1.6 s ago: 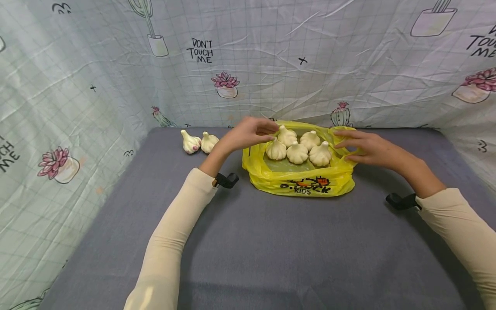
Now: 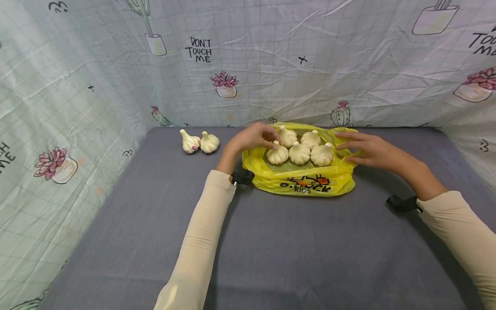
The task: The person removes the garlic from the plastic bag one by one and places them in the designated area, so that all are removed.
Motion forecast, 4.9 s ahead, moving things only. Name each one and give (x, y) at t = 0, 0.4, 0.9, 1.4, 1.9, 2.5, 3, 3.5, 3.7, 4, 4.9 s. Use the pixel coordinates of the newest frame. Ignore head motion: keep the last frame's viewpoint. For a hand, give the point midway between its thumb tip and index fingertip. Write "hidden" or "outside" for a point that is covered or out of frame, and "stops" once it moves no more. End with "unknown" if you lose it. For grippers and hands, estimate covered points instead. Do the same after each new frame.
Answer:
white garlic bulb: (277, 154) (277, 155) (277, 155) (271, 147) (266, 146) (250, 146) (244, 146) (233, 147) (230, 147) (229, 148) (233, 146)
left hand: (277, 146) (277, 147) (278, 146) (273, 134) (266, 136) (249, 134) (244, 134) (234, 136) stops
right hand: (342, 156) (342, 156) (342, 157) (343, 156) (344, 156) (343, 156) (343, 156) (343, 155) (342, 153) (341, 149) (344, 146)

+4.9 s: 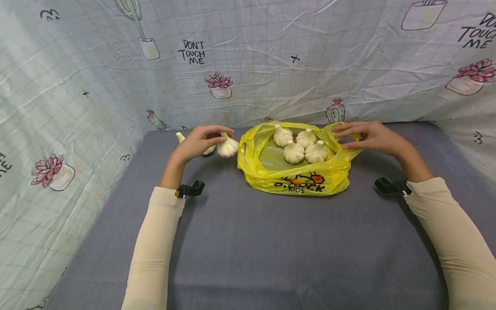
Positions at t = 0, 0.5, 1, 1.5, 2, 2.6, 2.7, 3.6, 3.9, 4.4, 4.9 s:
left hand: (227, 136) (224, 138) (224, 139) (224, 139) (232, 134) (250, 134) (253, 134) (274, 135) (280, 135) (290, 139) (293, 141)

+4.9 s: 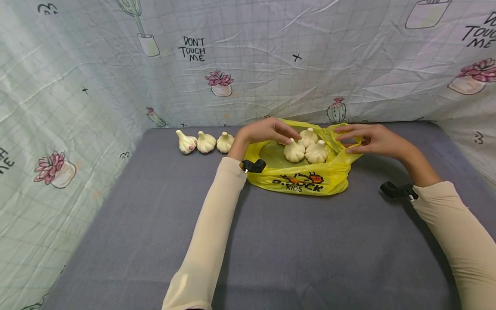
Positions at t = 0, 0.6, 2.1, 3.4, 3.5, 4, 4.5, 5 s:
white garlic bulb: (295, 152) (295, 153) (280, 151) (258, 153) (255, 153) (243, 157) (231, 160) (220, 164)
left hand: (294, 140) (298, 144) (285, 140) (262, 144) (261, 144) (248, 148) (236, 152) (225, 157)

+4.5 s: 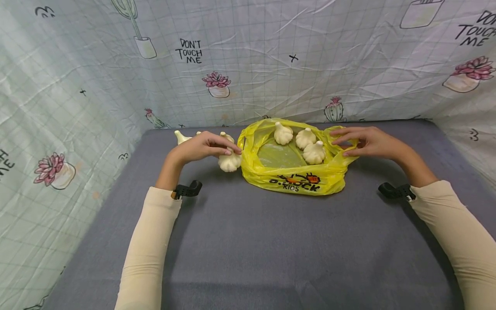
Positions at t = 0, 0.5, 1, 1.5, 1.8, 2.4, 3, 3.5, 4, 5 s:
white garlic bulb: (229, 161) (218, 165) (208, 170) (198, 172) (190, 168) (176, 161) (175, 161) (178, 161) stops
left hand: (234, 153) (223, 158) (214, 160) (203, 160) (194, 156) (177, 150) (174, 149) (175, 151) (176, 150) (194, 146)

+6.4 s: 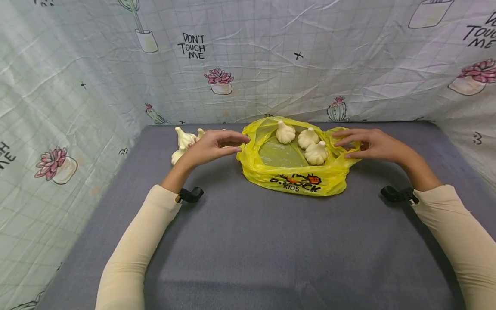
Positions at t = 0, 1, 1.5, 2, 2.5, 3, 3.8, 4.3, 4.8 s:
left hand: (242, 145) (267, 133) (273, 128) (278, 121) (280, 119) (286, 125) (293, 127) stops

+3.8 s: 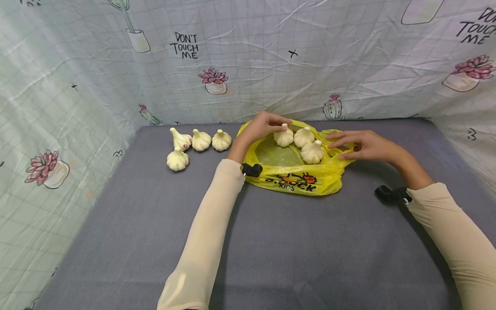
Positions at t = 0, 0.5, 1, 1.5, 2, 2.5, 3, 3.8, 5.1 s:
white garlic bulb: (284, 136) (284, 138) (281, 138) (278, 144) (275, 152) (270, 154) (267, 157) (251, 157) (229, 163)
left hand: (288, 126) (288, 128) (285, 128) (283, 133) (279, 143) (275, 145) (271, 147) (254, 148) (230, 154)

